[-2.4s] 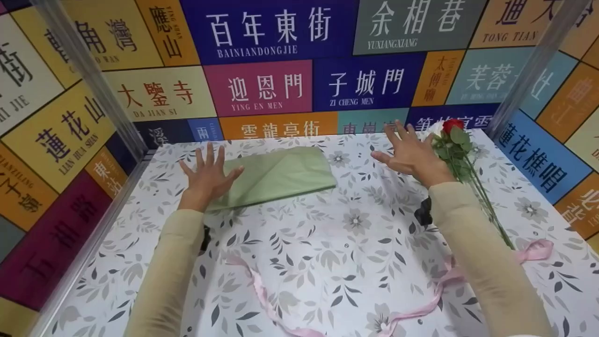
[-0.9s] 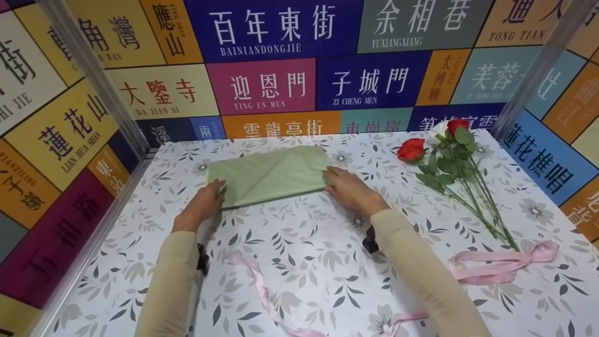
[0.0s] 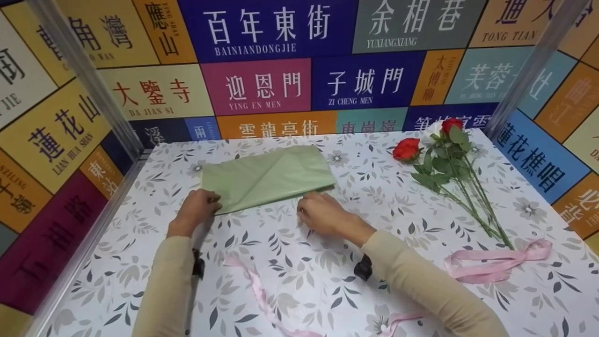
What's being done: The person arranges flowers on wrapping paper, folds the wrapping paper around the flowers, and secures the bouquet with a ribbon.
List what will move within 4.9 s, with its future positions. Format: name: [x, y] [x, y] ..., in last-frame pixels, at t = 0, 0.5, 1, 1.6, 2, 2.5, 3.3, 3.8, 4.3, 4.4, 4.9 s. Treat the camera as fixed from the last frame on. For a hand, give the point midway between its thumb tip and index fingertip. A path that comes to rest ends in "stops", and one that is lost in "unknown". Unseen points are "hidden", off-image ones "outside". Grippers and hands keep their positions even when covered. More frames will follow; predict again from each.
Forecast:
green and tan wrapping paper: [269, 178] [272, 181] [273, 183] [276, 182] [281, 178] [285, 170] [299, 164] [317, 192] [317, 202] [319, 208] [321, 231]
pink ribbon: [398, 317] [398, 317] [449, 278] [445, 280] [397, 320] [397, 320] [446, 267] [473, 256] [477, 251] [468, 252] [468, 252]
left hand: [228, 197] [229, 201] [231, 201] [233, 200] [239, 197] [247, 191] [259, 186] [285, 206] [307, 224] [308, 236] [302, 266]
right hand: [304, 210] [284, 292] [281, 302] [300, 301] [335, 279] [348, 285] [454, 238] [508, 222] [517, 202] [505, 199] [419, 201]

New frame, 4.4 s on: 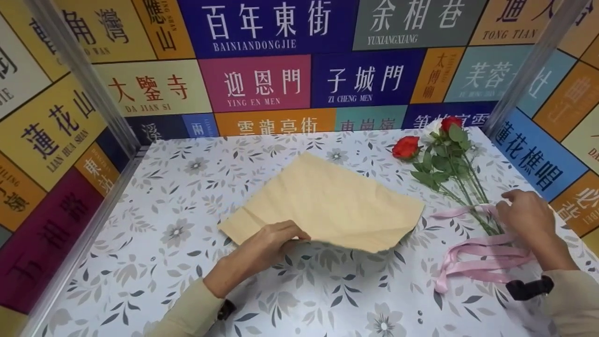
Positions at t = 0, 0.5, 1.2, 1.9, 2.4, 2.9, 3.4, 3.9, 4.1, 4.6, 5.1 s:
green and tan wrapping paper: [320, 206] [321, 229] [325, 238] stops
small red rose: [468, 165] [468, 165] [468, 165] [468, 165] [468, 165] [470, 165] [468, 161] [473, 123] [474, 112] [427, 120] [390, 128]
left hand: [308, 234] [302, 265] [283, 242] [278, 239] stops
right hand: [505, 198] [419, 200] [391, 233] [423, 200] [482, 177] [488, 188] [495, 178] [496, 151] [483, 144] [435, 147] [398, 150]

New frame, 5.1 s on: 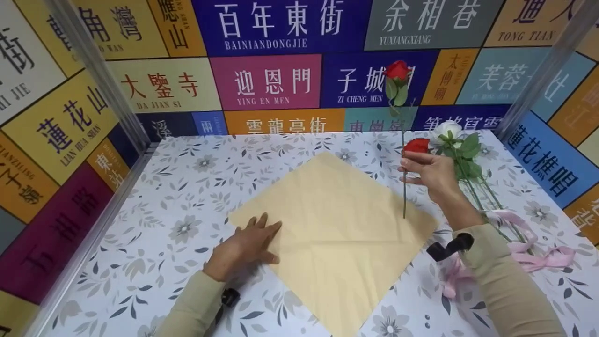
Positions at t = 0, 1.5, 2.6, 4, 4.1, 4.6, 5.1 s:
small red rose: [402, 129] [319, 168] [311, 173] [316, 176] stops
large red rose: [423, 153] [423, 153] [423, 153] [423, 153] [423, 153] [423, 153] [447, 184]
right hand: [408, 152] [326, 174] [319, 183] [429, 167] [441, 169] [469, 188] [469, 193]

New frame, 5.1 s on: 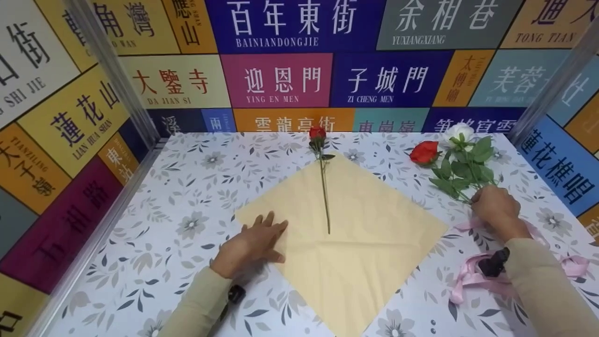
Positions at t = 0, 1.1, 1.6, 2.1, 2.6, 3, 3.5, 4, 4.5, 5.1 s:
large red rose: [458, 189] [445, 127] [416, 117] [368, 134] [338, 156] [324, 167] [325, 174] [324, 175] stops
right hand: [480, 198] [458, 143] [420, 136] [376, 148] [345, 161] [333, 169] [331, 179] stops

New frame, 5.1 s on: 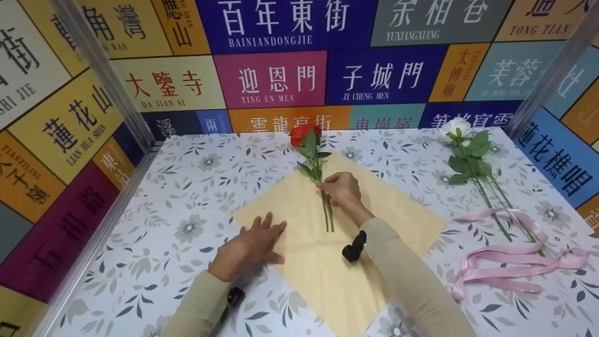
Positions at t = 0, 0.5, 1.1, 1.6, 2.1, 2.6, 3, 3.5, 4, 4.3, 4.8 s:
pale blue-white rose: [485, 168] [485, 168] [485, 168] [485, 168] [485, 168] [485, 168] [489, 171] [512, 170] [530, 144] [537, 128] [515, 111]
right hand: [326, 180] [331, 176] [368, 164] [418, 163] [475, 170] [508, 183] [509, 191] [522, 178] [539, 148] [542, 135] [513, 122]

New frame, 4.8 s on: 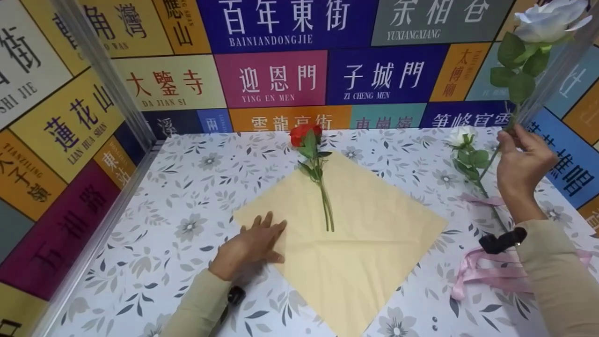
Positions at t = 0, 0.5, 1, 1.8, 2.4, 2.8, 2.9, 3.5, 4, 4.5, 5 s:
pale blue-white rose: [516, 110] [465, 117] [418, 132] [363, 160] [335, 169] [328, 171] stops
right hand: [513, 121] [464, 127] [421, 136] [369, 157] [342, 166] [334, 169] [333, 170] [334, 171] [353, 164] [397, 163] [441, 166]

